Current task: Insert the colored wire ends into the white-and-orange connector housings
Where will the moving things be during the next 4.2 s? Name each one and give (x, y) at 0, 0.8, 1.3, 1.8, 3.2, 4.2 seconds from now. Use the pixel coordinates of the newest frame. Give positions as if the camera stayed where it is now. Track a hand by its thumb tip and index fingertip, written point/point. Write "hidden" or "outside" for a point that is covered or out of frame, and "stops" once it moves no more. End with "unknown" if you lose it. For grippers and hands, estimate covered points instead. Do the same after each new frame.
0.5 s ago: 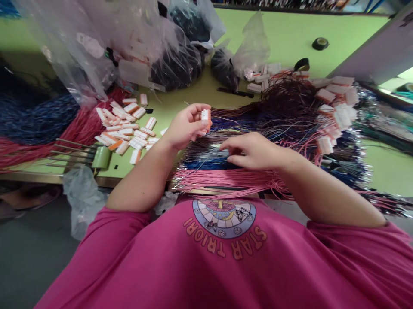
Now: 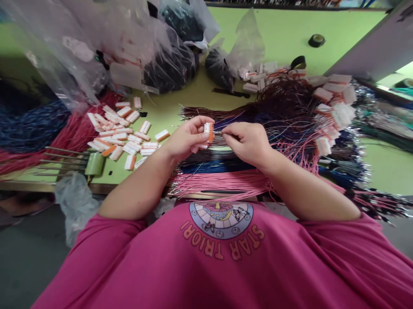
left hand: (215, 137)/(212, 123) (217, 140)/(212, 124) (215, 140)/(211, 126) (208, 131)/(207, 118) (209, 132)/(208, 120) (215, 139)/(211, 123)
right hand: (225, 133)/(218, 136) (222, 133)/(220, 139) (216, 134)/(215, 141) (224, 166)/(226, 170) (243, 158)/(237, 164) (223, 136)/(218, 140)

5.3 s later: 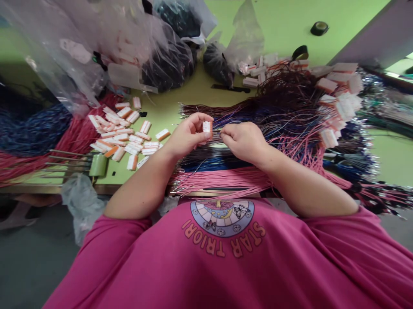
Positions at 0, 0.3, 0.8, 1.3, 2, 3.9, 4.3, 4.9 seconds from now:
white-and-orange connector housing: (208, 128) (210, 132) (203, 122) (203, 124) (206, 127) (352, 111) (350, 107) (348, 103)
left hand: (214, 137)/(211, 122) (217, 142)/(212, 126) (206, 128)/(207, 114) (207, 128)/(208, 115) (212, 132)/(211, 118) (216, 191)/(219, 187) (222, 191)/(218, 192) (195, 131)/(196, 154)
right hand: (222, 134)/(220, 140) (217, 136)/(214, 142) (228, 171)/(232, 173) (229, 184)/(231, 188) (210, 143)/(202, 146) (356, 110)/(351, 128) unknown

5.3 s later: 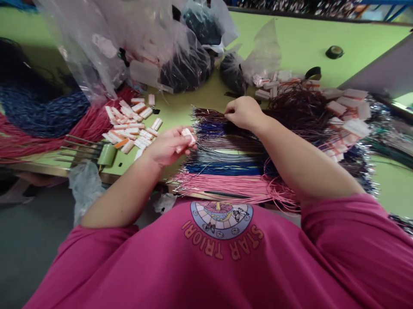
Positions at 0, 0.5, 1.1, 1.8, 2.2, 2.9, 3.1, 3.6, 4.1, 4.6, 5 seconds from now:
white-and-orange connector housing: (188, 136) (221, 126) (216, 118) (220, 121) (219, 126) (221, 130) (220, 126) (206, 112) (206, 113) (212, 121) (218, 128)
white-and-orange connector housing: (180, 149) hidden hidden (207, 135) (209, 139) (212, 132) (209, 129) (201, 128) (200, 128) (202, 134) (206, 140)
thin brown wire: (227, 113) (228, 102) (229, 130) (230, 122) (229, 121) (226, 127) (227, 123) hidden hidden hidden hidden
left hand: (195, 141)/(190, 130) (220, 132)/(223, 123) (219, 125)/(219, 112) (224, 123)/(215, 120) (227, 128)/(224, 117) (226, 135)/(224, 126) (223, 132)/(223, 121) (210, 117)/(207, 107) (211, 117)/(207, 108) (215, 125)/(214, 114) (225, 132)/(221, 120)
right hand: (227, 115)/(224, 115) (226, 105)/(226, 106) (229, 131)/(222, 133) (228, 123)/(222, 126) (232, 121)/(228, 129) (226, 126)/(225, 132) (226, 122)/(225, 128) (239, 129)/(235, 131) (238, 126)/(231, 125) (226, 161)/(223, 167) (231, 136)/(227, 134)

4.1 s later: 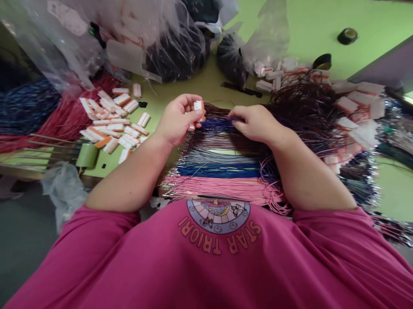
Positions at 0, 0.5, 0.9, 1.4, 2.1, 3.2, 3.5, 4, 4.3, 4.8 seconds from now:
white-and-orange connector housing: (199, 107) (206, 117) (213, 126) (212, 126) (212, 127) (199, 110) (200, 111) (210, 123) stops
white-and-orange connector housing: (192, 125) (195, 133) (199, 141) (199, 140) (198, 140) (190, 127) (191, 128) (197, 139) (197, 139) (200, 128)
left hand: (205, 112)/(200, 101) (210, 122)/(209, 109) (220, 132)/(216, 117) (218, 131)/(215, 117) (220, 131)/(216, 121) (202, 114)/(200, 102) (203, 115)/(202, 103) (214, 126)/(213, 113) (216, 129)/(215, 114) (219, 132)/(214, 118)
right hand: (236, 123)/(228, 121) (221, 166)/(217, 171) (226, 138)/(222, 134) (228, 122)/(224, 124) (224, 126)/(223, 132) (226, 140)/(224, 142) (233, 133)/(229, 136) (217, 154)/(209, 159) (228, 124)/(223, 129) (225, 128)/(220, 133)

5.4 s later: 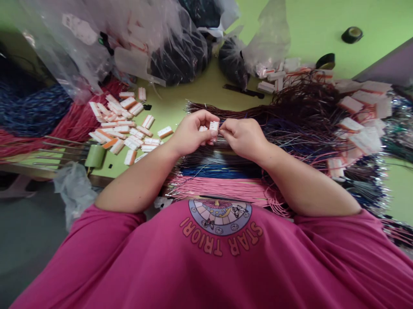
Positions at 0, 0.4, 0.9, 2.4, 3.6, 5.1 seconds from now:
white-and-orange connector housing: (214, 127) (206, 117) (205, 117) (212, 130) (211, 126) (215, 135)
white-and-orange connector housing: (203, 130) (195, 120) (194, 119) (201, 131) hidden (203, 135)
left hand: (218, 135)/(217, 123) (208, 123)/(208, 112) (208, 123)/(208, 111) (220, 136)/(216, 125) (214, 132)/(215, 118) (220, 143)/(220, 127)
right hand: (221, 130)/(220, 134) (222, 147)/(224, 151) (229, 165)/(223, 167) (219, 134)/(220, 137) (244, 181)/(245, 188) (231, 145)/(230, 150)

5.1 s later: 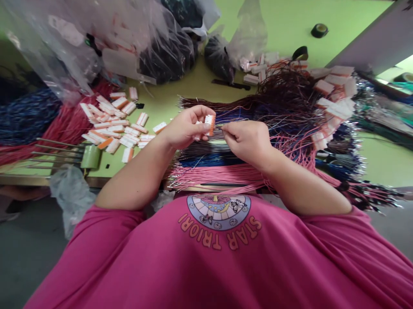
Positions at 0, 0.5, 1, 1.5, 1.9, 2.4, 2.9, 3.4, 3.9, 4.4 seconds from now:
thin pink wire: hidden hidden hidden hidden hidden (212, 180) (223, 167) (219, 143) stops
left hand: (216, 129)/(213, 116) (215, 129)/(212, 119) (219, 135)/(214, 123) (212, 129)/(212, 118) (211, 126)/(210, 114) (213, 131)/(211, 116) (213, 134)/(212, 117) (215, 132)/(213, 116) (218, 133)/(214, 117) (220, 137)/(216, 121)
right hand: (226, 131)/(225, 138) (222, 131)/(222, 138) (220, 135)/(218, 139) (231, 142)/(225, 143) (228, 173)/(228, 175) (211, 184)/(215, 188) (230, 170)/(222, 178) (218, 141)/(211, 147) (220, 139)/(221, 148) (217, 143)/(219, 150)

